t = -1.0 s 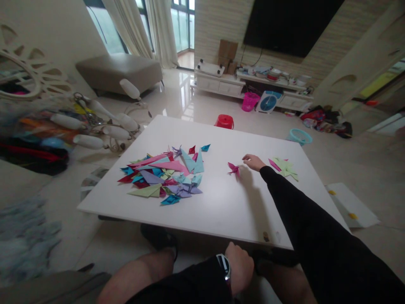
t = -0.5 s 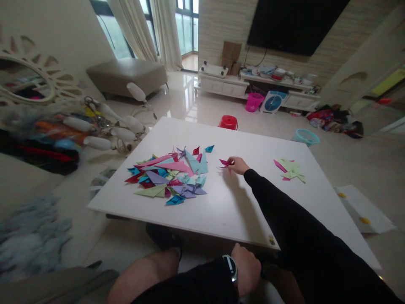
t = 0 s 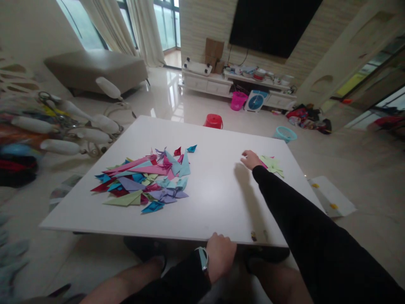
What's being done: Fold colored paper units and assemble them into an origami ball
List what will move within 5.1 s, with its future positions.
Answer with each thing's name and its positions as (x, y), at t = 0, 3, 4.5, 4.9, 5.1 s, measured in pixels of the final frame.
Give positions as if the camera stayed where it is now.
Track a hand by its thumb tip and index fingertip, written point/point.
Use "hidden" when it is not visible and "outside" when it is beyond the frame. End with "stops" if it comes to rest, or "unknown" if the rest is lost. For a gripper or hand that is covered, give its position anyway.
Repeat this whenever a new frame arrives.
right hand: (241, 160)/(240, 157) (181, 191)/(178, 184) (144, 167)/(143, 169) (147, 162)/(146, 161) (155, 165)/(159, 166)

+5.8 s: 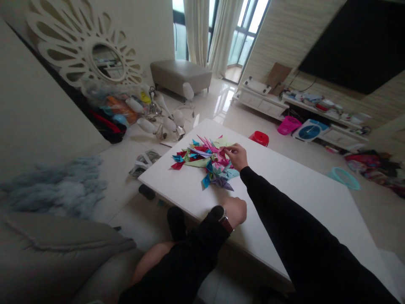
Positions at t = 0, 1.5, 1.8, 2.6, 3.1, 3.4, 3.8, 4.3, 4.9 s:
pink folded paper unit: (224, 152) (295, 234) (290, 221) (280, 222) (287, 213) (293, 211) (292, 208) (282, 208) (268, 215)
left hand: (242, 212)/(241, 210) (311, 239)/(305, 234) (301, 219)/(293, 215) (289, 224)/(289, 223) (295, 219)/(293, 219) (304, 219)/(299, 216) (305, 217)/(301, 213) (294, 216)/(289, 218) (278, 219)/(271, 223)
right hand: (225, 149)/(224, 150) (303, 237)/(301, 238) (308, 229)/(307, 230) (293, 227)/(289, 229) (312, 225)/(309, 221) (314, 226)/(307, 216) (304, 229)/(305, 209) (312, 228)/(310, 214) (319, 230)/(315, 229)

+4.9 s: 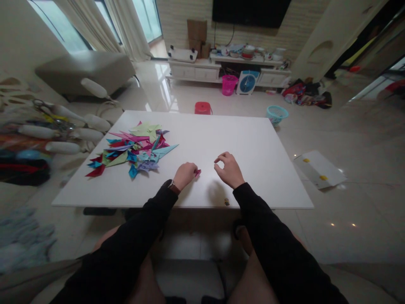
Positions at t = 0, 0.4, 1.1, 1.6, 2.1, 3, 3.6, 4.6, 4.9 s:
pink folded paper unit: (197, 172) (197, 175) (197, 175) (197, 175) (197, 175) hidden hidden (200, 176) (198, 181)
blue folded paper unit: (133, 171) (133, 171) (133, 171) (133, 172) (156, 171) (201, 169) (203, 169) (206, 176) (202, 179)
left hand: (199, 172)/(196, 177) (194, 173)/(194, 172) (131, 169)/(132, 168) (130, 173)/(133, 170) (132, 165)/(130, 164) (199, 174)/(201, 176) (197, 176)/(202, 177) (197, 181)/(197, 182) (200, 185)/(199, 185)
right hand: (216, 164)/(214, 165) (215, 165)/(214, 167) (202, 170)/(202, 172) (204, 171)/(203, 172) (204, 171)/(203, 172) (204, 169)/(202, 168) (205, 172)/(205, 172) (210, 175)/(211, 177) (207, 179)/(208, 181)

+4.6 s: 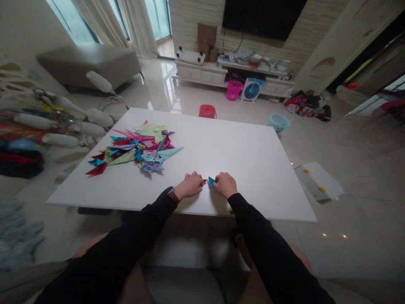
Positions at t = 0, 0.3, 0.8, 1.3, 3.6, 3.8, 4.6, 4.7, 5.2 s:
blue folded paper unit: (211, 182) (208, 185) (208, 185) (209, 189) stops
magenta folded paper unit: hidden hidden hidden hidden hidden hidden (205, 173) (207, 175) (212, 177)
left hand: (202, 186)/(202, 188) (205, 191)/(204, 191) (204, 191)/(205, 192) (193, 181)/(194, 179) unknown
right hand: (215, 181)/(216, 184) (213, 185)/(213, 187) (211, 186)/(212, 188) (211, 185)/(212, 186) (213, 183)/(215, 186) (214, 182)/(215, 184) (211, 173)/(210, 173) (210, 175)/(210, 175) (214, 176)/(215, 179)

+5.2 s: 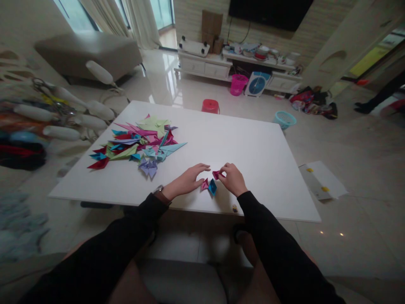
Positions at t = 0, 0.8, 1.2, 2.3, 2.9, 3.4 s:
blue folded paper unit: (136, 157) (136, 157) (136, 157) hidden (204, 168) (209, 173)
left hand: (204, 179)/(213, 172) (193, 175)/(198, 173) (161, 159)/(163, 156) unknown
right hand: (218, 174)/(219, 176) (216, 180)/(218, 181) (218, 179)/(219, 180) (223, 175)/(223, 177) (223, 176)/(223, 178) (227, 176)/(226, 179)

